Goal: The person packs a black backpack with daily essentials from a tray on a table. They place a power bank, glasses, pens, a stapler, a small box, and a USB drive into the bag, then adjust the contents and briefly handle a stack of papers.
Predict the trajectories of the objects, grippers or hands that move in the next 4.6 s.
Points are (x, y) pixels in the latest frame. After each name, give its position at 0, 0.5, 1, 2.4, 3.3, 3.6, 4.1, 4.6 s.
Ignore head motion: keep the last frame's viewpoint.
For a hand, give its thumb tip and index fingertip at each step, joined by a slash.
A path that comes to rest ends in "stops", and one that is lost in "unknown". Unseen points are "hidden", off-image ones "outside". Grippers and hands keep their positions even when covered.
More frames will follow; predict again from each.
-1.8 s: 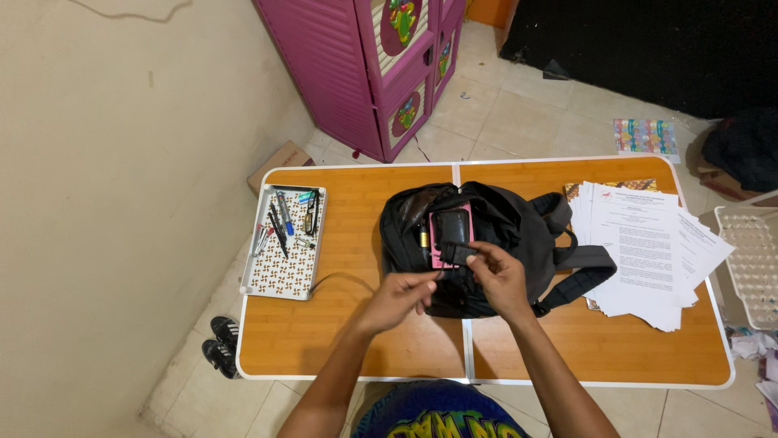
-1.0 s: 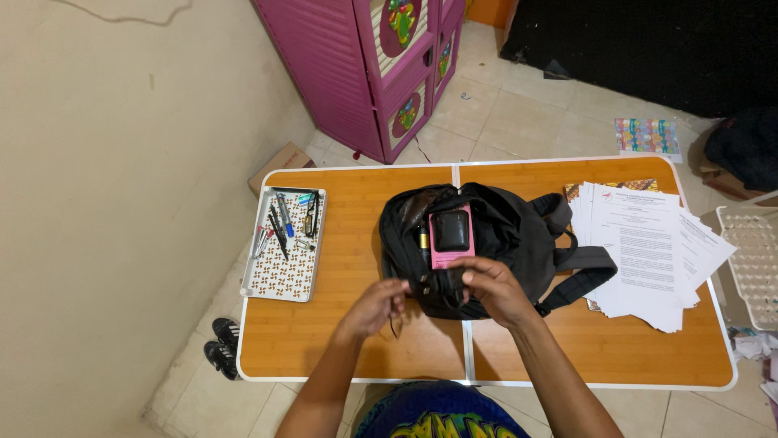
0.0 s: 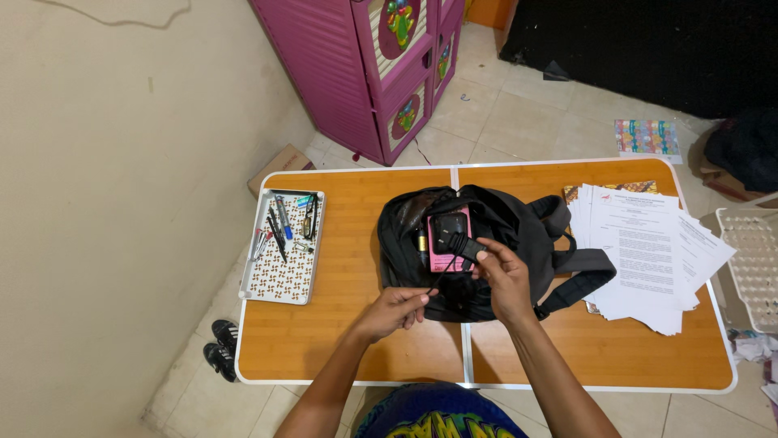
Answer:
black charger with cable: (463, 247) (448, 292) (455, 282) (455, 296) (462, 277) (468, 283) (482, 290) (482, 277)
left hand: (425, 297)/(437, 293) (407, 282)/(405, 288) (436, 281)/(445, 282) (428, 271)/(437, 267) (447, 296)/(435, 260) (454, 297)/(449, 263) (466, 292)/(468, 278) (468, 275)/(472, 262)
right hand: (482, 254)/(478, 242) (469, 283)/(456, 275) (469, 282)/(468, 270) (467, 293)/(462, 283) (480, 280)/(475, 265) (485, 284)/(483, 274) (487, 289)/(491, 288) (492, 278)/(486, 265)

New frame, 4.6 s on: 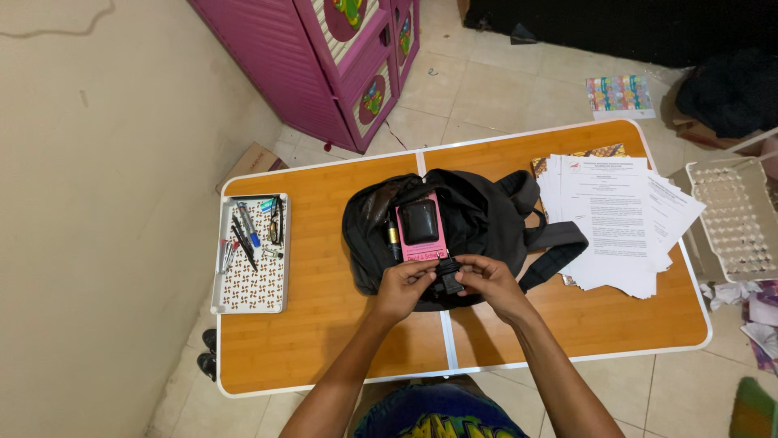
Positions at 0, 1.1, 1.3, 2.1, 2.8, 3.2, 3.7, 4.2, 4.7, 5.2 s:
black charger with cable: (450, 275) (458, 248) (458, 242) (458, 205) (448, 193) (452, 190) (456, 197) hidden hidden hidden
left hand: (435, 275)/(438, 261) (444, 247)/(445, 237) (443, 242)/(445, 230) (421, 233)/(425, 215) (422, 233)/(425, 215) (423, 231)/(426, 212) (424, 233)/(426, 212) (425, 233)/(423, 212) (408, 287)/(402, 270) (349, 306)/(347, 294)
right hand: (460, 274)/(454, 260) (460, 237)/(459, 236) (460, 233)/(460, 231) (455, 205)/(465, 197) (443, 192)/(451, 186) (441, 189)/(452, 186) (452, 195)/(454, 184) (466, 205)/(469, 195) (477, 272)/(478, 262) (434, 278)/(433, 269)

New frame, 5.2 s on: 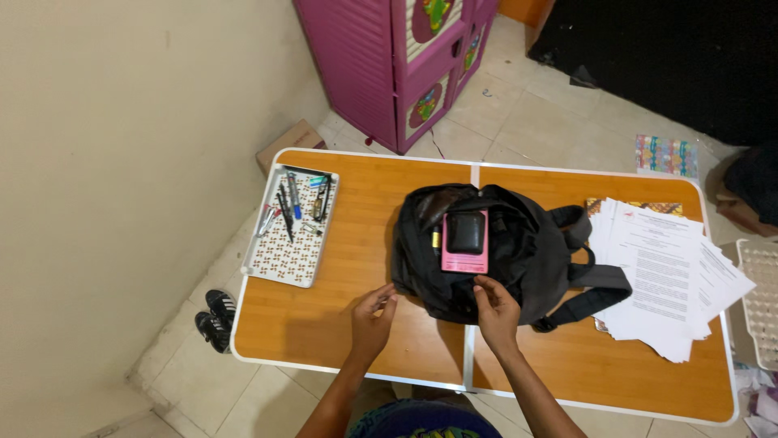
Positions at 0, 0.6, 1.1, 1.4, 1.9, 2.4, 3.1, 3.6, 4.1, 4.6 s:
black-framed glasses: (321, 198) (321, 198) (321, 198) (321, 198) (322, 201) (324, 203) (328, 215) (331, 221) (354, 228) (402, 235)
left hand: (394, 297)/(392, 284) (309, 275)/(310, 265) (307, 252)/(302, 242) (309, 229)/(300, 220) (313, 212)/(306, 211) (311, 215)/(303, 208) (297, 228)/(291, 217) (298, 232)/(291, 214) (311, 232)/(309, 218) (363, 235)/(362, 220)
right hand: (479, 288)/(478, 279) (379, 267)/(381, 259) (343, 232)/(347, 226) (331, 202)/(335, 198) (327, 192)/(330, 186) (327, 188)/(337, 182) (334, 202)/(342, 192) (346, 217)/(350, 206) (375, 225)/(376, 217) (433, 237)/(431, 228)

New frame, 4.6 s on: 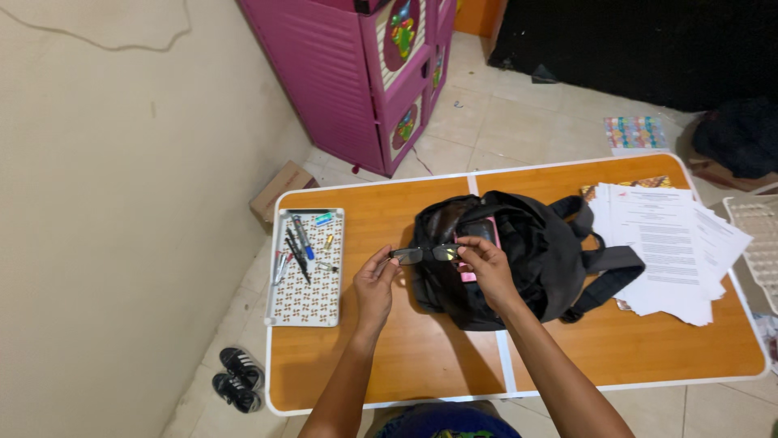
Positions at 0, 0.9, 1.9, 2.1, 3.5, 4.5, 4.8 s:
black-framed glasses: (428, 253) (500, 254) (535, 249) (530, 245) (512, 246) (512, 257) (512, 257)
left hand: (395, 260)/(391, 245) (482, 247)/(475, 229) (521, 253)/(514, 235) (515, 262)/(510, 240) (502, 275)/(505, 243) (455, 296)/(449, 281) (390, 303)/(384, 289)
right hand: (463, 250)/(459, 242) (531, 273)/(532, 279) (546, 264)/(542, 264) (539, 255)/(535, 256) (525, 263)/(525, 265) (507, 267)/(505, 264) (457, 269)/(455, 265)

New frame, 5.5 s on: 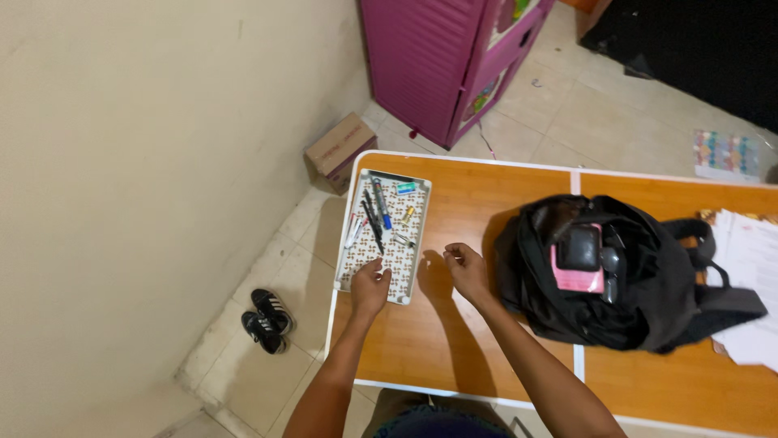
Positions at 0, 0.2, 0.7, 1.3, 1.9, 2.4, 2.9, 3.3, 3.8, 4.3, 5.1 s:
black pen: (373, 229) (373, 229) (371, 227) (377, 228) (387, 246) (423, 254) (501, 274) (585, 292) (607, 296) (605, 288) (579, 297)
left hand: (389, 270)/(380, 259) (386, 261)/(376, 253) (382, 248)/(373, 251) (383, 253)/(378, 254) (367, 262)/(365, 256) (388, 261)/(391, 251) (475, 277)/(477, 266) (570, 294)/(569, 283) (598, 298)/(596, 288) (610, 334)/(606, 314) (592, 343)/(599, 331)
right hand: (447, 254)/(447, 249) (430, 244)/(430, 240) (419, 244)/(419, 241) (398, 230)/(400, 225) (411, 225)/(409, 220) (460, 252)/(458, 252) (548, 282)/(545, 278) (634, 307)/(629, 299) (659, 315)/(652, 306) (655, 306)/(651, 298) (624, 308)/(621, 301)

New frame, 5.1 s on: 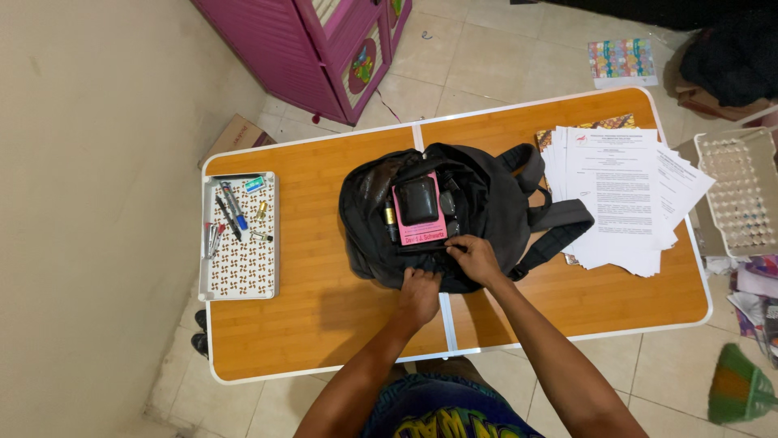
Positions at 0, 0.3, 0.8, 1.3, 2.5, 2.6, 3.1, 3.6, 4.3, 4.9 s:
black pen: (229, 218) (229, 218) (229, 218) (229, 218) (229, 218) (229, 218) (229, 218) (227, 220) (228, 230) (248, 244)
left hand: (431, 288)/(438, 275) (433, 296)/(440, 282) (434, 311)/(435, 284) (432, 316)/(434, 289) (296, 286)/(290, 273) (274, 283)/(268, 272) (230, 257)/(225, 253) (225, 239)/(219, 242) (220, 248)/(222, 250) (220, 273)/(224, 271)
right hand: (448, 249)/(447, 243) (439, 255)/(438, 249) (436, 254)/(434, 254) (440, 257)/(435, 252) (361, 240)/(359, 230) (338, 238)/(337, 229) (257, 240)/(257, 232) (250, 245)/(251, 238) (252, 241)/(254, 235) (243, 224)/(251, 206)

